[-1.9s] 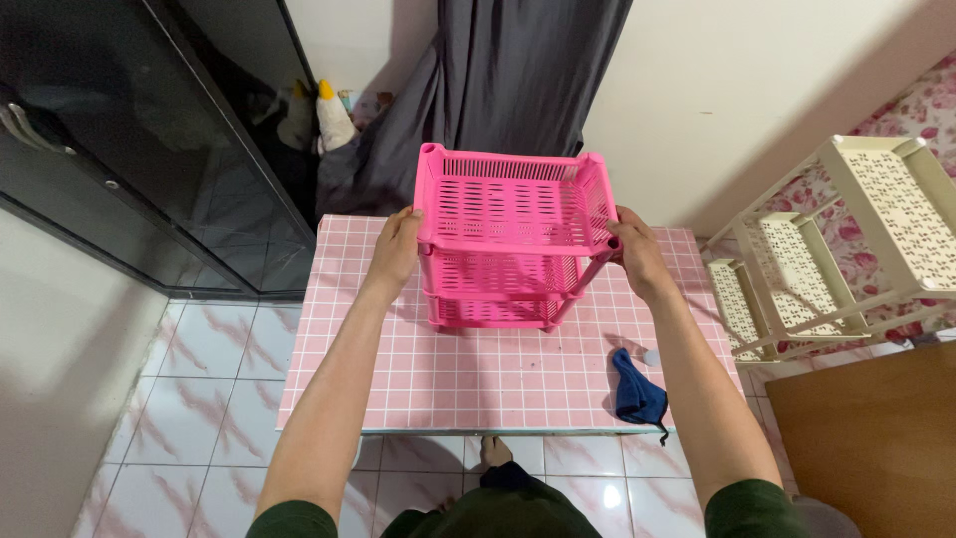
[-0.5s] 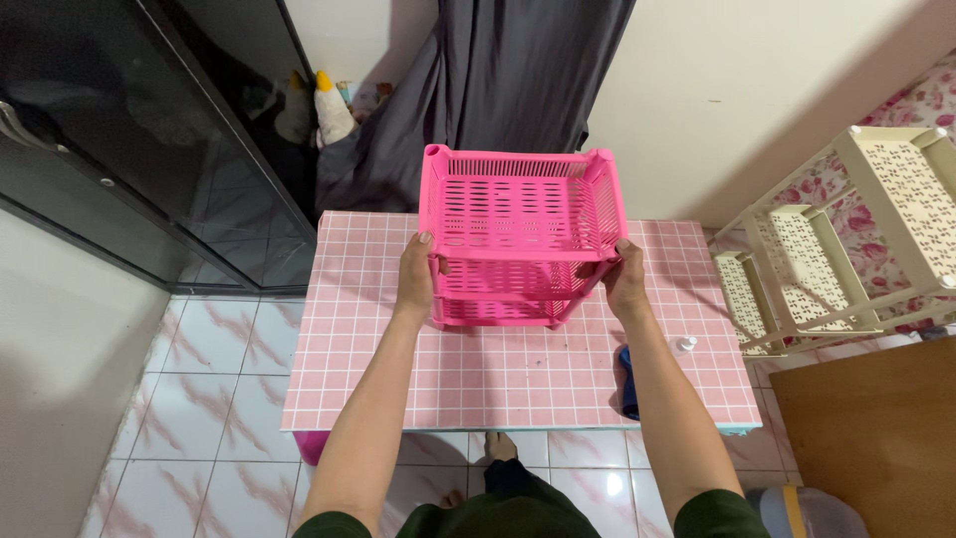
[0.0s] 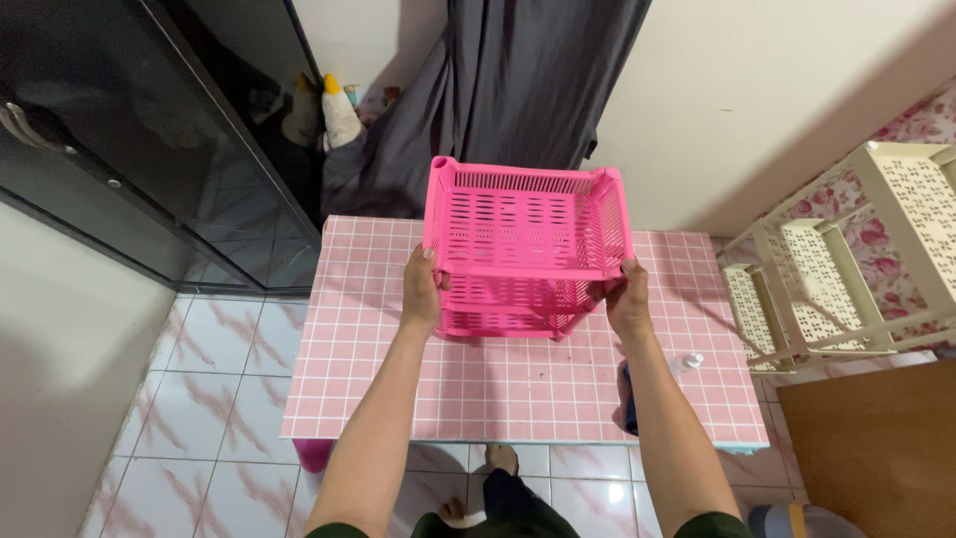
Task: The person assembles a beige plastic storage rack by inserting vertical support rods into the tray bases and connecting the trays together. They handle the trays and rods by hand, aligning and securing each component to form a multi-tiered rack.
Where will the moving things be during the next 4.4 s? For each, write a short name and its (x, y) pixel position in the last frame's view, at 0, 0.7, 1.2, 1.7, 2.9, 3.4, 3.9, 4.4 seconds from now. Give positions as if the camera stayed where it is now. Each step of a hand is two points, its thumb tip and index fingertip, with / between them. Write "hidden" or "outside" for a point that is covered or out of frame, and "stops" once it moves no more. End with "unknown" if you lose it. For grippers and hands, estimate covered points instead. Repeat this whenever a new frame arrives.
left hand: (426, 245)/(444, 254) (423, 245)/(431, 234) (407, 165)/(435, 171) (421, 174)/(433, 177) (435, 179)/(446, 175) (438, 173)/(447, 176) (456, 150)/(448, 182) (459, 144)/(451, 166)
right hand: (630, 260)/(604, 258) (642, 252)/(613, 237) (612, 174)/(586, 182) (605, 180)/(580, 191) (608, 178)/(592, 191) (608, 186)/(594, 192) (591, 166)/(593, 184) (585, 153)/(593, 166)

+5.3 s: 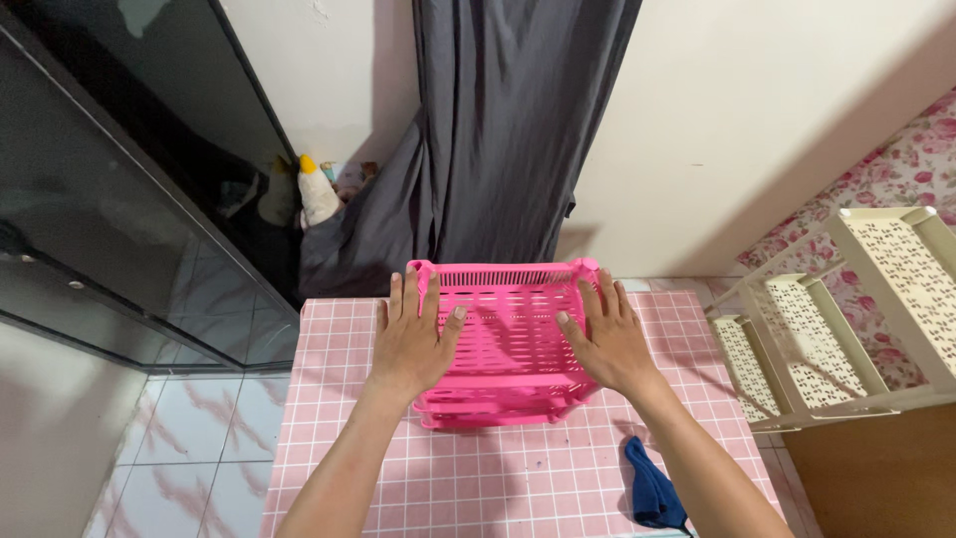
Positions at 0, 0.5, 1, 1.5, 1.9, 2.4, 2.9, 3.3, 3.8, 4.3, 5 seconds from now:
pink plastic tiered basket rack: (505, 338) (500, 337) (503, 330) (505, 348) (488, 387) (335, 462) outside (4, 468) (127, 447) (226, 441) (258, 447)
left hand: (461, 311)/(429, 271) (443, 305)/(416, 267) (398, 330)/(406, 311) (395, 355)/(407, 331) (370, 409)/(382, 378) (209, 534)/(225, 497) outside outside (82, 537)/(83, 523) (198, 506)/(193, 498) (234, 500)/(231, 493)
right hand: (559, 318)/(585, 278) (576, 302)/(601, 270) (614, 327)/(597, 309) (617, 350)/(599, 319) (609, 375)/(590, 343) (493, 401)/(472, 360) (171, 499)/(204, 441) outside/(112, 497) (174, 515)/(190, 474) (263, 489)/(269, 465) (285, 485)/(292, 464)

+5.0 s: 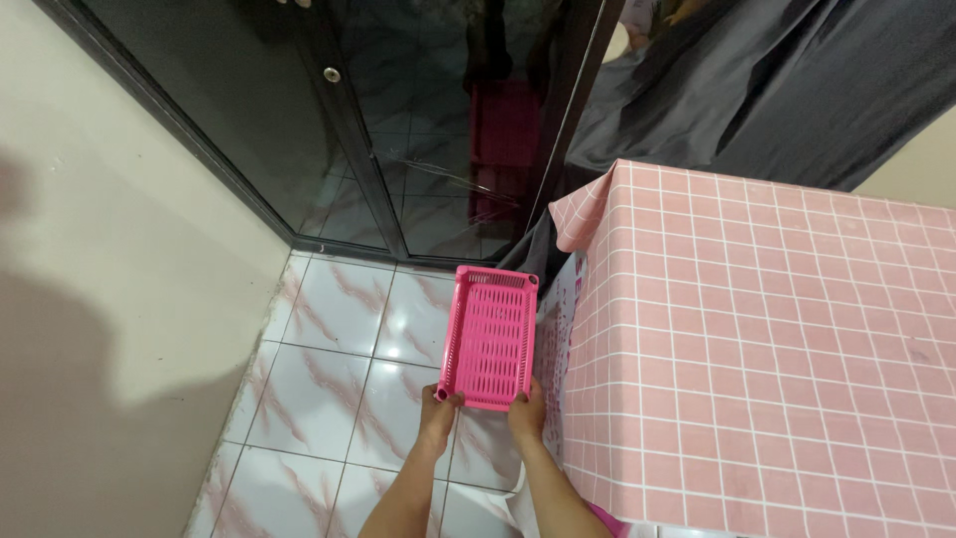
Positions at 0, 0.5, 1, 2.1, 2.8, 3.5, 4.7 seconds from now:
left hand: (462, 391)/(450, 382) (462, 391)/(449, 383) (468, 382)/(433, 376) (713, 403)/(688, 330) outside (930, 455)/(879, 397) (850, 497)/(790, 449)
right hand: (522, 389)/(526, 367) (518, 384)/(523, 365) (520, 368)/(542, 359) (865, 424)/(901, 379) outside outside outside/(880, 535)

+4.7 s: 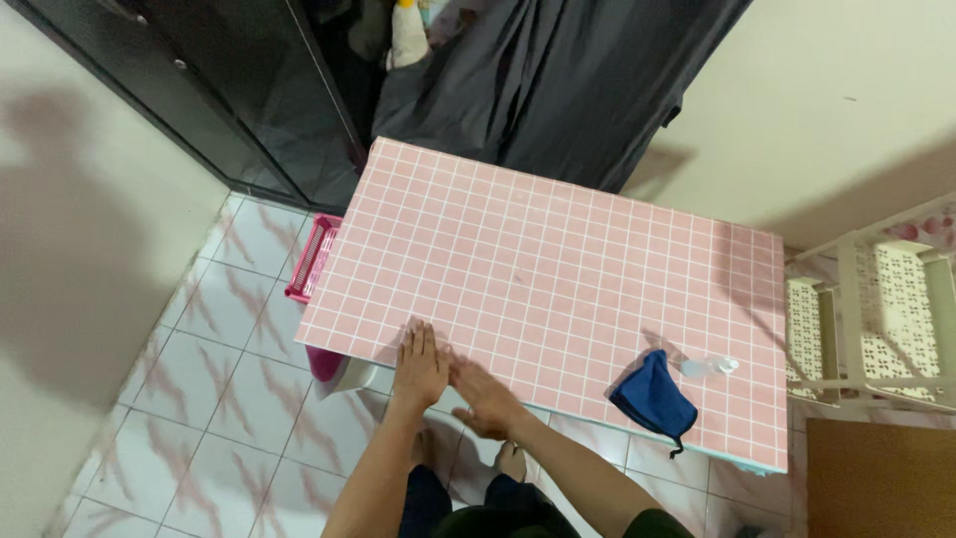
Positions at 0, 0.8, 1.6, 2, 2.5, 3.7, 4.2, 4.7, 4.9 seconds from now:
beige plastic multi-tier storage rack: (896, 317) (896, 317) (896, 317) (896, 317) (896, 317) (911, 308) (847, 288) (834, 281) (843, 279)
left hand: (444, 349)/(426, 322) (399, 341)/(384, 313) (532, 343)/(530, 303) (672, 343)/(672, 295) (817, 359)/(816, 302) outside outside outside outside
right hand: (455, 414)/(448, 369) (424, 350)/(435, 303) (578, 353)/(602, 330) (724, 369)/(770, 349) (859, 407)/(915, 391) (819, 394)/(848, 385) (827, 382)/(811, 374) (802, 373)/(788, 367) (804, 369)/(788, 366)

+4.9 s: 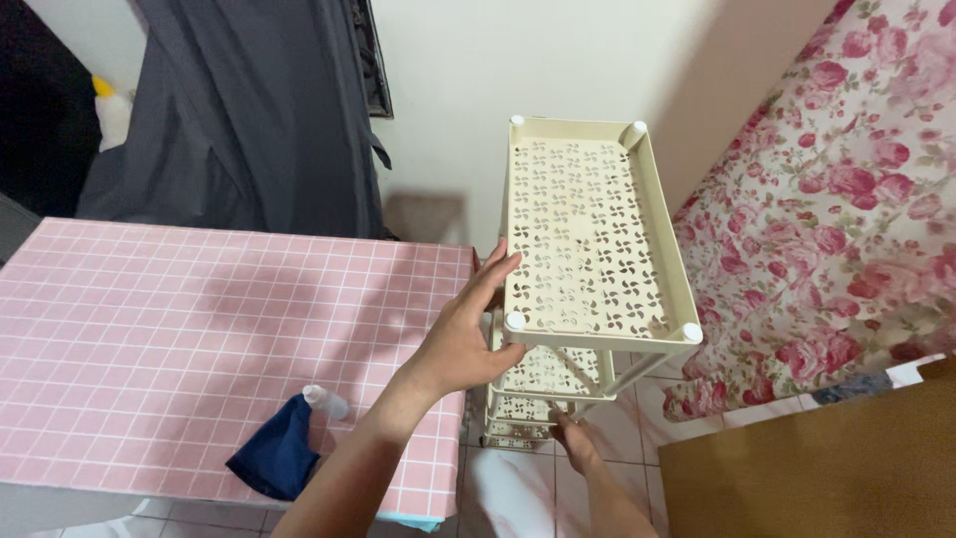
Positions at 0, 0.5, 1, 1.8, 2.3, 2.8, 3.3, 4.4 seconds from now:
beige plastic multi-tier storage rack: (580, 299) (568, 296) (535, 283) (447, 204) (388, 252) (356, 265) (318, 271) (321, 304)
left hand: (522, 342)/(519, 253) (516, 328)/(515, 243) (457, 301)/(435, 213) (129, 228)/(74, 137) (56, 288)/(28, 243) (65, 309)/(57, 278) (42, 328)/(39, 291) (56, 348)/(54, 338)
right hand: (553, 402)/(549, 402) (559, 413)/(557, 410) (585, 396)/(588, 394) (590, 327)/(597, 330) (462, 298)/(488, 299) (365, 296)/(393, 287) (306, 296)/(321, 292) (271, 362)/(288, 351)

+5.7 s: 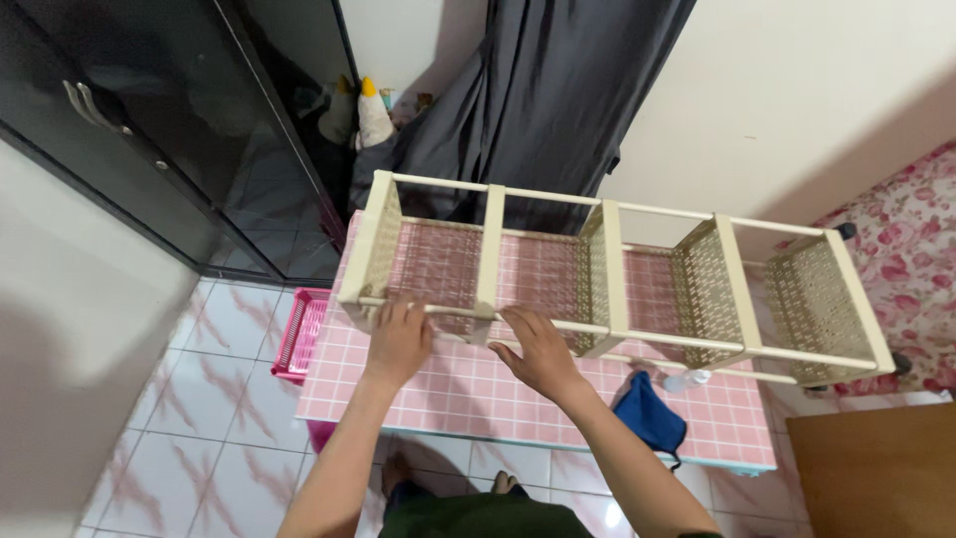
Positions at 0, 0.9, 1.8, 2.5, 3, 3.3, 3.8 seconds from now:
beige plastic multi-tier storage rack: (600, 281) (581, 286) (576, 277) (589, 284) (587, 278) (589, 279) (574, 272)
left hand: (426, 326)/(423, 300) (363, 290)/(353, 297) (370, 260)/(356, 234) (390, 198)/(393, 184) (388, 198)/(390, 195) (387, 198)/(389, 195) (369, 214)/(359, 191)
right hand: (493, 347)/(503, 312) (359, 320)/(368, 315) (405, 265)/(403, 256) (405, 198)/(404, 195) (402, 201)/(395, 192) (397, 200)/(395, 191) (416, 211)/(419, 179)

